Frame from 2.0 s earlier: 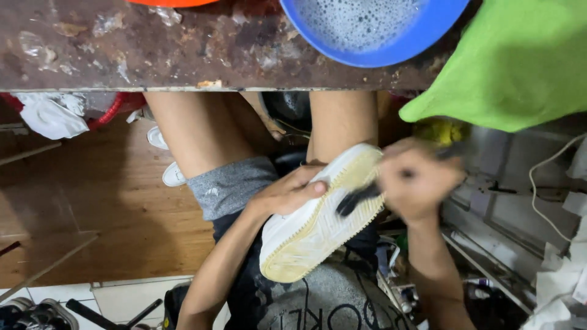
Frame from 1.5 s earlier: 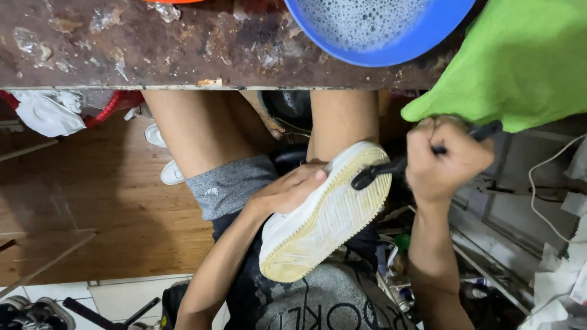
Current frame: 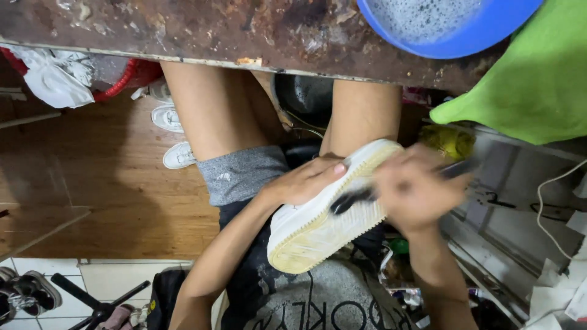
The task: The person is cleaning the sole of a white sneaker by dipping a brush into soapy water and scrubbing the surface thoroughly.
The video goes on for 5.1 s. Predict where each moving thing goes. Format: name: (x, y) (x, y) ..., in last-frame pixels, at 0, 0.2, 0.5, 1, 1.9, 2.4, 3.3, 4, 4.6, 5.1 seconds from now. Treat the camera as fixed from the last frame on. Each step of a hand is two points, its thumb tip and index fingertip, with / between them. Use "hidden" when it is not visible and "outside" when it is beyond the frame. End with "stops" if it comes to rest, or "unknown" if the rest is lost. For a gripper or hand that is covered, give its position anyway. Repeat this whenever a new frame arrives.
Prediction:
white sneaker with yellowed sole: (332, 209) (332, 207) (335, 203) (335, 209) (340, 205) (344, 212) (340, 207) stops
black scrubbing brush: (402, 185) (405, 177) (422, 163) (410, 204) (432, 216) (415, 237) (437, 192) (430, 183) (434, 169) (427, 169)
left hand: (344, 167)/(346, 193) (343, 164)/(329, 187) (342, 165)/(335, 190) (336, 169)/(349, 185) (338, 176)/(351, 181) (344, 182)/(348, 193) (341, 175)/(354, 188) (340, 176)/(336, 190) (343, 181)/(347, 193) (345, 176)/(352, 187)
right hand: (397, 154)/(394, 183) (396, 151)/(396, 157) (460, 149)/(435, 169) (399, 170)/(408, 207) (428, 202)/(426, 224) (419, 200)/(421, 232) (428, 166)/(432, 197) (433, 148)/(432, 179) (447, 140)/(440, 163) (439, 140)/(428, 155)

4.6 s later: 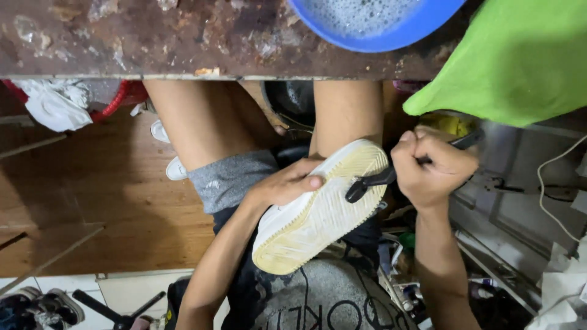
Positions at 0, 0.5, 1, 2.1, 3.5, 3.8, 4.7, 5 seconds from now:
white sneaker with yellowed sole: (320, 208) (320, 205) (317, 214) (308, 216) (317, 209) (317, 209) (319, 204) (321, 204)
black scrubbing brush: (414, 163) (406, 164) (549, 95) outside outside outside (424, 175) (424, 156)
left hand: (320, 182)/(331, 194) (323, 178)/(336, 187) (321, 176)/(337, 187) (315, 176)/(326, 193) (320, 169)/(313, 184) (320, 168)/(315, 186) (321, 170)/(313, 185) (324, 171)/(318, 185)
right hand: (424, 133)/(419, 157) (416, 133)/(406, 150) outside outside outside outside (445, 161)/(452, 170) (423, 127)/(425, 145)

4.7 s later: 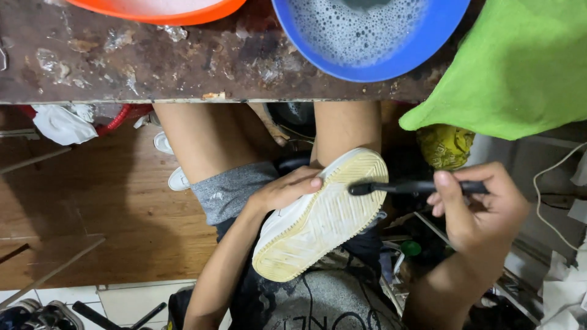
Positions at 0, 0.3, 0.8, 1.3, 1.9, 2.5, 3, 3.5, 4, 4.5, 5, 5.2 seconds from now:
black scrubbing brush: (421, 187) (420, 168) (432, 172) (405, 190) (437, 162) (429, 169) (438, 164) (396, 195) (404, 195) (432, 162) (423, 156) (389, 189)
left hand: (321, 183)/(313, 197) (324, 184)/(319, 197) (323, 182)/(333, 195) (326, 189)/(328, 201) (321, 191)/(330, 204) (318, 197)/(341, 198) (321, 199)/(350, 185) (322, 203)/(352, 188) (326, 207)/(354, 190) (327, 204)/(352, 189) (331, 207)/(354, 187) (327, 204)/(354, 187)
right hand: (441, 173)/(448, 182) (418, 141)/(421, 158) (425, 145)/(422, 172) (404, 155)/(408, 182) (426, 145)/(420, 163) (414, 154)/(410, 176) (426, 144)/(424, 164) (385, 162)/(392, 182) (397, 159)/(407, 188) (416, 142)/(417, 162) (412, 136)/(417, 163) (388, 156)/(392, 175)

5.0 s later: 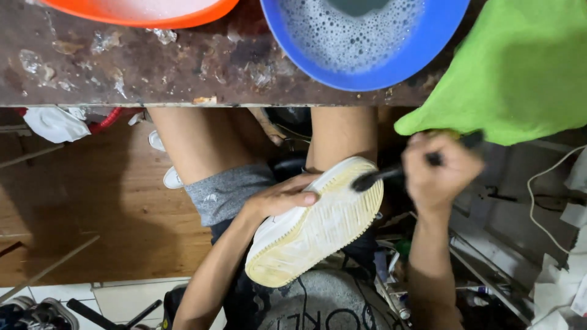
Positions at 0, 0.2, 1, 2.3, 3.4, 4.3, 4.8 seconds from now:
black scrubbing brush: (418, 162) (384, 195) (394, 192) (413, 170) (377, 196) (393, 197) (400, 184)
left hand: (325, 213)/(349, 192) (321, 210)/(348, 192) (319, 207)/(347, 196) (318, 204)/(343, 196) (317, 197)/(341, 188) (315, 194)/(336, 193) (313, 190)/(335, 188)
right hand: (408, 142)/(412, 170) (383, 162)/(387, 180) (391, 160)/(397, 184) (407, 147)/(405, 171) (370, 166)/(375, 184) (391, 164)/(391, 187) (391, 160)/(387, 181)

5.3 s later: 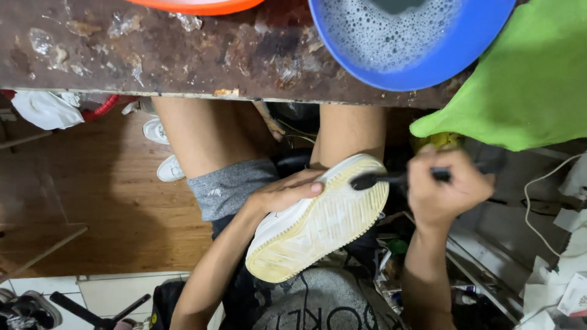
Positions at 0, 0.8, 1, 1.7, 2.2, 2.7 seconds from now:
black scrubbing brush: (427, 175) (398, 208) (400, 211) (415, 225) (390, 236) (421, 220)
left hand: (330, 191)/(346, 181) (321, 190)/(339, 189) (323, 195)/(341, 191) (317, 187)/(335, 193) (319, 185)/(340, 183) (327, 186)/(341, 173)
right hand: (413, 154)/(411, 179) (392, 178)/(391, 198) (396, 180)/(395, 206) (415, 198)/(409, 214) (395, 206)/(391, 223) (403, 198)/(402, 215)

